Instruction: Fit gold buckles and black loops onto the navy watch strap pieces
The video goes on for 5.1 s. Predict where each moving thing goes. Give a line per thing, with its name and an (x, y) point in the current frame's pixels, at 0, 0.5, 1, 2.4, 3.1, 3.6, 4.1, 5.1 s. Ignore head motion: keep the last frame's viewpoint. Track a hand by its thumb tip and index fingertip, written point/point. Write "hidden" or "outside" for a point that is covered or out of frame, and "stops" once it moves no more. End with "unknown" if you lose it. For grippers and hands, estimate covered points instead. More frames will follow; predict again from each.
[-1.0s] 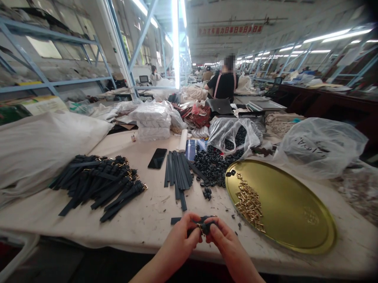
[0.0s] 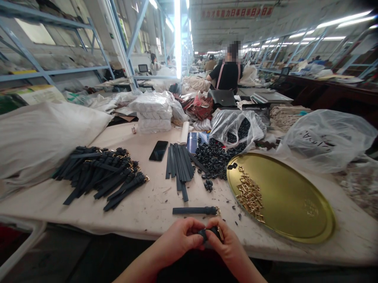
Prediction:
navy strap with gold buckle: (204, 234) (207, 249) (207, 250) (186, 217) (179, 212) stops
navy strap piece: (184, 189) (184, 189) (184, 189) hidden (187, 200) (189, 230) (194, 228) (208, 221)
black keeper loop: (205, 234) (205, 240) (206, 247) hidden hidden hidden hidden hidden
black keeper loop: hidden hidden hidden hidden hidden (212, 177) (214, 196) (218, 210)
left hand: (202, 242)/(208, 235) (203, 255)/(210, 246) (203, 254)/(202, 266) (188, 202)/(189, 199) (188, 194)/(190, 197) (189, 196)/(200, 204) (192, 206)/(209, 215) (207, 220)/(205, 231)
right hand: (207, 231)/(208, 231) (210, 248)/(209, 251) (211, 248)/(205, 245) (205, 208)/(204, 203) (224, 184)/(222, 180) (214, 179)/(213, 179) (215, 198)/(212, 192) (222, 209)/(218, 205)

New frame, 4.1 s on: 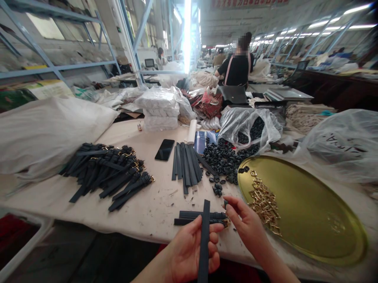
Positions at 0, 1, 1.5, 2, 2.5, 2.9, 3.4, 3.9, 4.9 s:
navy strap piece: (204, 240) (221, 234) (219, 231) (222, 239) (215, 219) (214, 216) (214, 229) (210, 225) (217, 240)
gold buckle: hidden hidden hidden hidden (257, 194) (248, 201) (223, 232) (222, 227) (213, 237)
black keeper loop: (226, 204) (232, 221) (223, 227) (220, 239) hidden hidden hidden hidden hidden
left hand: (202, 214)/(221, 226) (220, 233)/(217, 245) (218, 233)/(217, 244) (216, 246)/(220, 230) (215, 221)/(214, 230) (217, 218)/(215, 227) (219, 236)/(216, 238) (217, 232)/(216, 236) (217, 246)/(217, 251)
right hand: (227, 206)/(224, 199) (236, 220)/(230, 214) (227, 227)/(221, 222) (225, 239)/(219, 233) (259, 193)/(258, 197) (250, 201)/(249, 207) (223, 230)/(224, 235) (219, 237)/(214, 221) (219, 243)/(217, 238)

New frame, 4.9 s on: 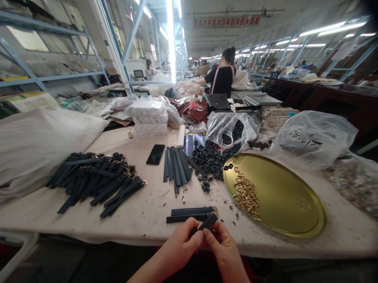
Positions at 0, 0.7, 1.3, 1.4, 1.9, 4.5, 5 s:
navy strap piece: (202, 226) (204, 232) (196, 211) (194, 210) (198, 215) (206, 233) (207, 243)
gold buckle: (200, 226) (201, 235) hidden hidden hidden hidden hidden
black keeper loop: hidden hidden (209, 179) (208, 178) (207, 212) (208, 233) (207, 242)
left hand: (203, 232)/(203, 238) (206, 237)/(200, 243) (199, 211)/(199, 216) (197, 208)/(197, 214) (201, 214)/(200, 222) (213, 242)/(209, 239) (206, 246)/(210, 240)
right hand: (204, 229)/(203, 227) (203, 232)/(207, 236) (212, 180)/(210, 181) (211, 180)/(210, 181) (209, 208)/(209, 215) (212, 228)/(213, 232) (212, 239)/(211, 244)

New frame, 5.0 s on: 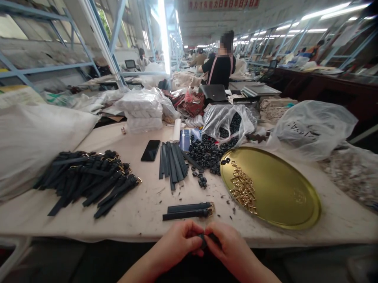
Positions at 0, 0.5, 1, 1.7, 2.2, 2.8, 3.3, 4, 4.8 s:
navy strap piece: (203, 241) (203, 241) (202, 249) (199, 237) (197, 233) (185, 200) (187, 196) stops
navy strap piece: hidden hidden hidden hidden hidden hidden (158, 164) (188, 222) (199, 212)
gold buckle: hidden hidden (214, 239) (212, 229) hidden hidden (210, 197) stops
black keeper loop: (203, 240) (203, 241) (205, 249) (203, 237) hidden hidden hidden hidden hidden
black keeper loop: hidden hidden hidden hidden hidden hidden hidden (209, 181) (209, 207)
left hand: (201, 244)/(206, 238) (199, 246)/(205, 227) (202, 259)/(199, 271) (199, 245)/(195, 257) (201, 241)/(200, 247) (180, 184)/(180, 185) (153, 169)/(152, 167) (192, 222)/(198, 206) (201, 209)/(202, 217)
right hand: (208, 237)/(207, 241) (208, 241)/(207, 242) (212, 245)/(206, 239) (211, 232)/(205, 225) (205, 231)/(199, 223) (201, 195)/(199, 197) (216, 186)/(212, 183) (212, 181)/(211, 183) (213, 207)/(209, 201)

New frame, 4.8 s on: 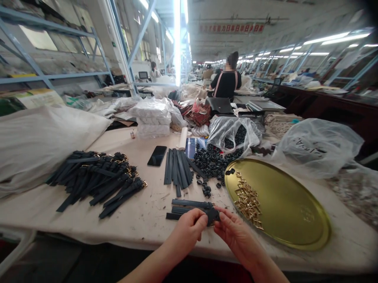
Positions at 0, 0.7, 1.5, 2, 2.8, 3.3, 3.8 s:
navy strap piece: (205, 219) (213, 226) (198, 226) (200, 218) (203, 228) stops
gold buckle: hidden hidden (237, 192) (211, 223) (206, 223) (203, 230) (203, 233)
black keeper loop: (215, 215) (212, 228) hidden hidden hidden hidden hidden
left hand: (208, 216)/(208, 225) (213, 232)/(214, 222) (204, 217)/(208, 221) (211, 224)/(206, 224) (206, 233)/(210, 234) (207, 233)/(205, 237) (207, 235)/(205, 240)
right hand: (219, 214)/(215, 209) (214, 228)/(212, 228) (238, 192)/(241, 193) (206, 225)/(206, 224) (211, 221)/(207, 215) (209, 229)/(204, 227) (209, 232)/(206, 236)

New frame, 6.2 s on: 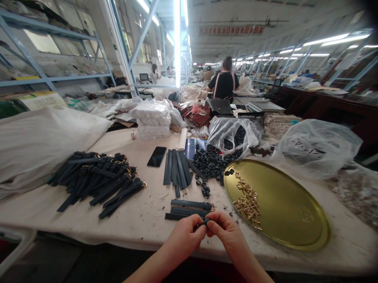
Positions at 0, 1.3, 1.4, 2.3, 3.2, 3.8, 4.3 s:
navy strap with gold buckle: (189, 211) (189, 211) (189, 211) (189, 211) (170, 210) (74, 189) (85, 183)
navy strap with gold buckle: (176, 216) (176, 216) (176, 216) (176, 216) (167, 216) (65, 198) (75, 192)
navy strap piece: (192, 204) (192, 204) (192, 204) (192, 204) (175, 205) (85, 186) (96, 183)
navy strap piece: (201, 224) (201, 237) (201, 237) (203, 244) (204, 217) (93, 182) hidden
black keeper loop: (206, 222) (204, 236) (204, 237) hidden hidden hidden hidden
left hand: (207, 228)/(206, 237) (204, 245)/(202, 240) (204, 245)/(203, 240) (202, 252)/(207, 246) (199, 217)/(200, 210) (113, 172)/(113, 165) (165, 179)/(163, 181)
right hand: (208, 221)/(208, 219) (208, 227)/(211, 225) (208, 229)/(209, 223) (209, 240)/(203, 242) (207, 218)/(205, 210) unknown

